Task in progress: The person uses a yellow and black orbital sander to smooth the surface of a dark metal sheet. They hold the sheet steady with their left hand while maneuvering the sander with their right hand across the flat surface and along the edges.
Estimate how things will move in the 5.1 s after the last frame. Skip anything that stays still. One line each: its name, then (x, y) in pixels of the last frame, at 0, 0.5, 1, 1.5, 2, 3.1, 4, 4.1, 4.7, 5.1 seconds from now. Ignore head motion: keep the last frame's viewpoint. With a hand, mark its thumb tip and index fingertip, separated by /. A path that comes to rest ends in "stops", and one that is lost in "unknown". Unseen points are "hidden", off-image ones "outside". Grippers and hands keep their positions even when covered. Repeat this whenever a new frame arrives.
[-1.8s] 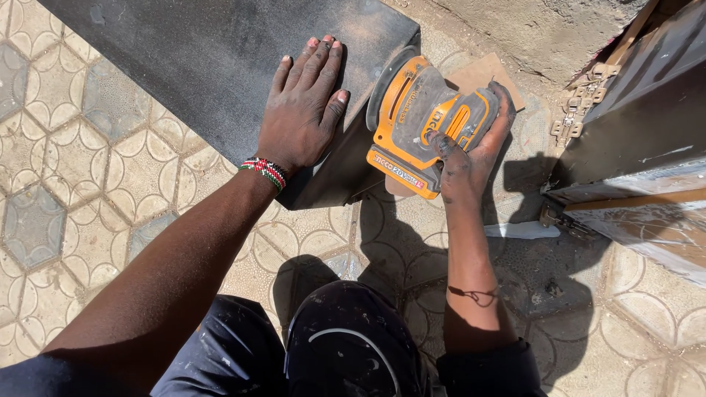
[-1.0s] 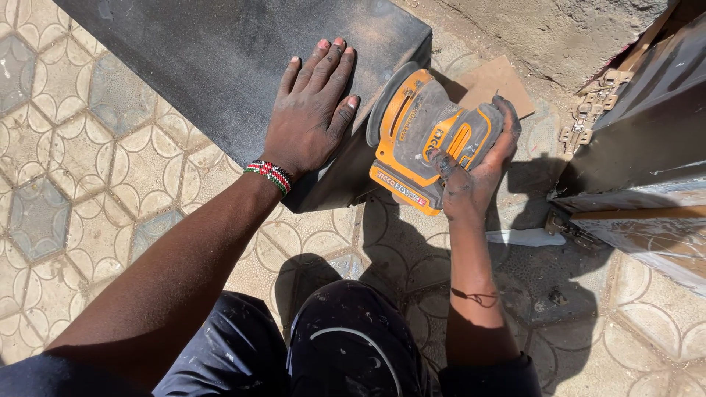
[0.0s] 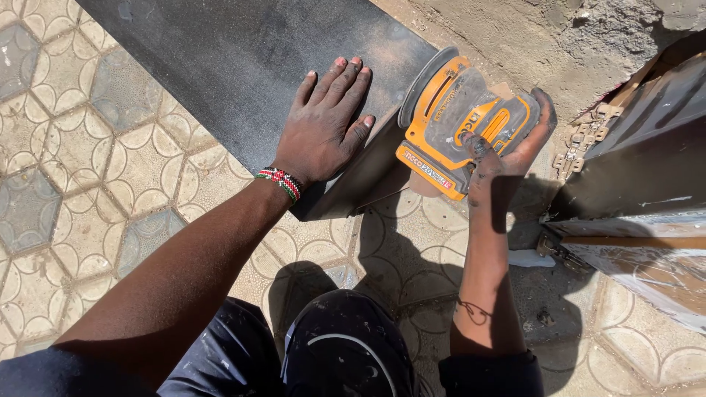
yellow and black orbital sander: (461, 124) (465, 127) (458, 132) (437, 156) (458, 132) (410, 162) (307, 154) (349, 123) (285, 238) (415, 278)
left hand: (371, 117)/(368, 70) (372, 118)/(369, 70) (372, 118)/(369, 70) (371, 117)/(370, 70) (371, 117)/(370, 70) (308, 158)/(255, 140) (238, 177)/(321, 151) (252, 171)/(310, 161) (199, 288)/(249, 273) (345, 222)/(330, 173)
right hand: (467, 136)/(536, 94) (479, 134)/(532, 105) (469, 137)/(527, 111) (448, 168)/(496, 136) (472, 137)/(522, 111) (425, 173)/(472, 95) (307, 160)/(278, 65) (345, 124)/(325, 15) (285, 279)/(307, 205) (416, 283)/(496, 247)

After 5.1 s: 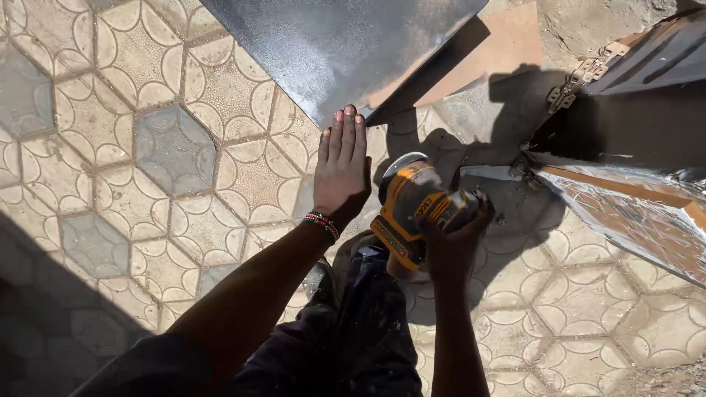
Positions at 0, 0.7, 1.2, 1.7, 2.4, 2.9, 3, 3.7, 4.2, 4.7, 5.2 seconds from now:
yellow and black orbital sander: (419, 210) (393, 156) (455, 83) (482, 57) (461, 87) (467, 84) (465, 87) (466, 74) (456, 86) (422, 100) (430, 96)
left hand: (368, 159)/(360, 119) outside outside outside outside outside outside outside outside (486, 16)/(471, 21) (484, 24)/(464, 19)
right hand: (420, 214)/(481, 193) (408, 168)/(428, 154) (470, 86)/(493, 78) (498, 59)/(526, 51) (470, 91)/(493, 82) (477, 86)/(502, 76) (474, 87)/(498, 78) (479, 78)/(504, 70) (468, 86)/(490, 84) (442, 99)/(448, 100) (451, 91)/(456, 95)

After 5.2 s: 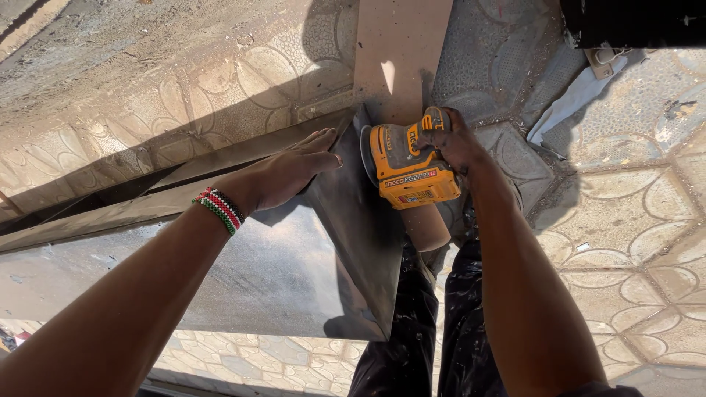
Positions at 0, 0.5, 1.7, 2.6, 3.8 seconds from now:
yellow and black orbital sander: (409, 161) (409, 161) (406, 161) (400, 209) (499, 240)
left hand: (341, 157)/(338, 131) (348, 161)/(336, 129) (336, 137)/(348, 127) (320, 115)/(308, 156) (391, 175)/(372, 159)
right hand: (416, 140)/(428, 115) (407, 133)/(425, 118) (413, 136)/(430, 112) (413, 188)/(430, 152) (511, 244)/(559, 198)

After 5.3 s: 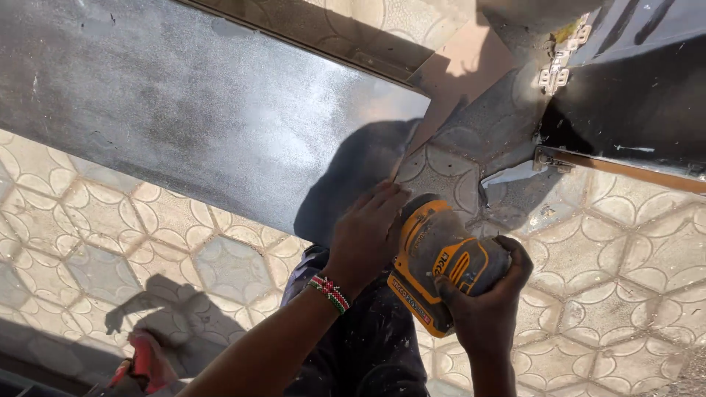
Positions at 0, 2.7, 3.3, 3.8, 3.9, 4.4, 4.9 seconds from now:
yellow and black orbital sander: (443, 262) hidden hidden (338, 266) (338, 263) (298, 248) (267, 256)
left hand: (402, 210)/(408, 189) (353, 202)/(355, 228) (338, 211)/(343, 201) (317, 196)/(321, 196) (325, 194)/(329, 198) (270, 207)/(284, 212) (279, 209)/(303, 217)

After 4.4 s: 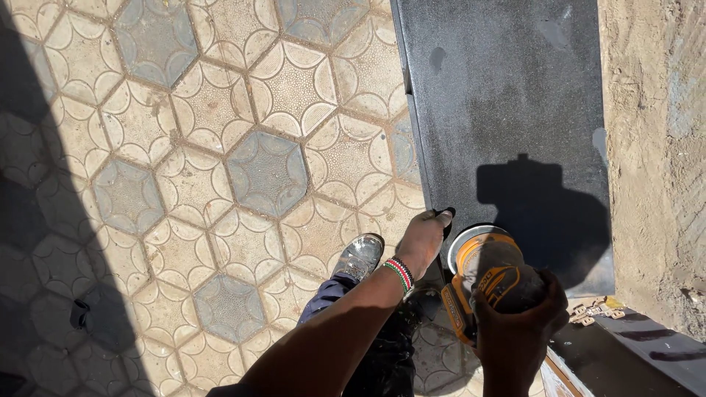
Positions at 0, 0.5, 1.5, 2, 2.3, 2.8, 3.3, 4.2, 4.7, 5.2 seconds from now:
yellow and black orbital sander: (491, 279) (473, 262) (499, 226) (500, 222) (500, 225) (493, 224) (497, 219) (509, 279) (497, 298) (492, 300)
left hand: (451, 212)/(446, 222) (446, 217)/(450, 238) (449, 236)/(435, 227) (442, 204)/(433, 206) (458, 273)/(457, 263) (463, 216)/(458, 208) (449, 262)/(445, 254) (450, 305)/(463, 316) (456, 299)/(455, 286) (489, 332)/(480, 298)
right hand: (473, 298)/(547, 275) (460, 285)/(527, 251) (484, 242)/(547, 205) (488, 226)/(553, 198) (489, 236)/(550, 210) (487, 235)/(543, 210) (503, 257)/(520, 242) (489, 290)/(555, 245) (492, 310)/(540, 262) (478, 323)/(540, 273)

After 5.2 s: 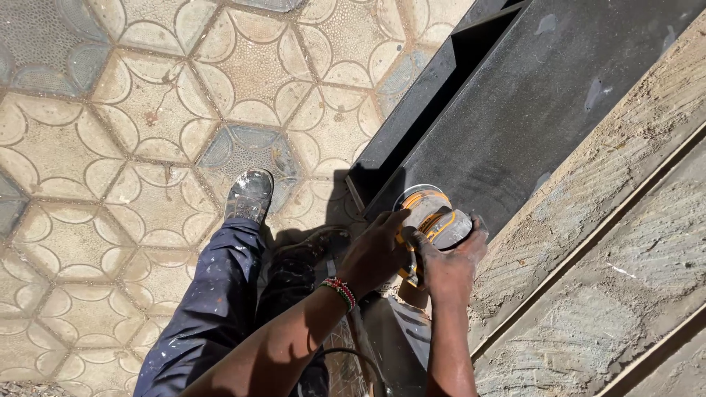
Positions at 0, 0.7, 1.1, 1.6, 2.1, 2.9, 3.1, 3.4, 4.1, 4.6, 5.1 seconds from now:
yellow and black orbital sander: (430, 224) (372, 210) (322, 219) (306, 226) (299, 197) (308, 214) (308, 219) (305, 220) (312, 216) (318, 217) (320, 220)
left hand: (403, 246)/(410, 220) (368, 250)/(377, 197) (327, 241)/(315, 189) (284, 213)/(264, 188) (269, 183)/(252, 175) (294, 193)/(283, 175) (291, 198)/(278, 173) (296, 212)/(282, 173) (298, 208)/(281, 173) (302, 204)/(282, 169) (304, 204)/(287, 168)
right hand: (416, 231)/(484, 224) (365, 241)/(382, 209) (338, 234)/(348, 201) (398, 208)/(387, 188) (372, 241)/(362, 216) (327, 181)/(331, 169) (342, 199)/(340, 197) (369, 224)/(369, 213) (375, 225)/(368, 221) (380, 227)/(369, 222) (369, 219)/(364, 210)

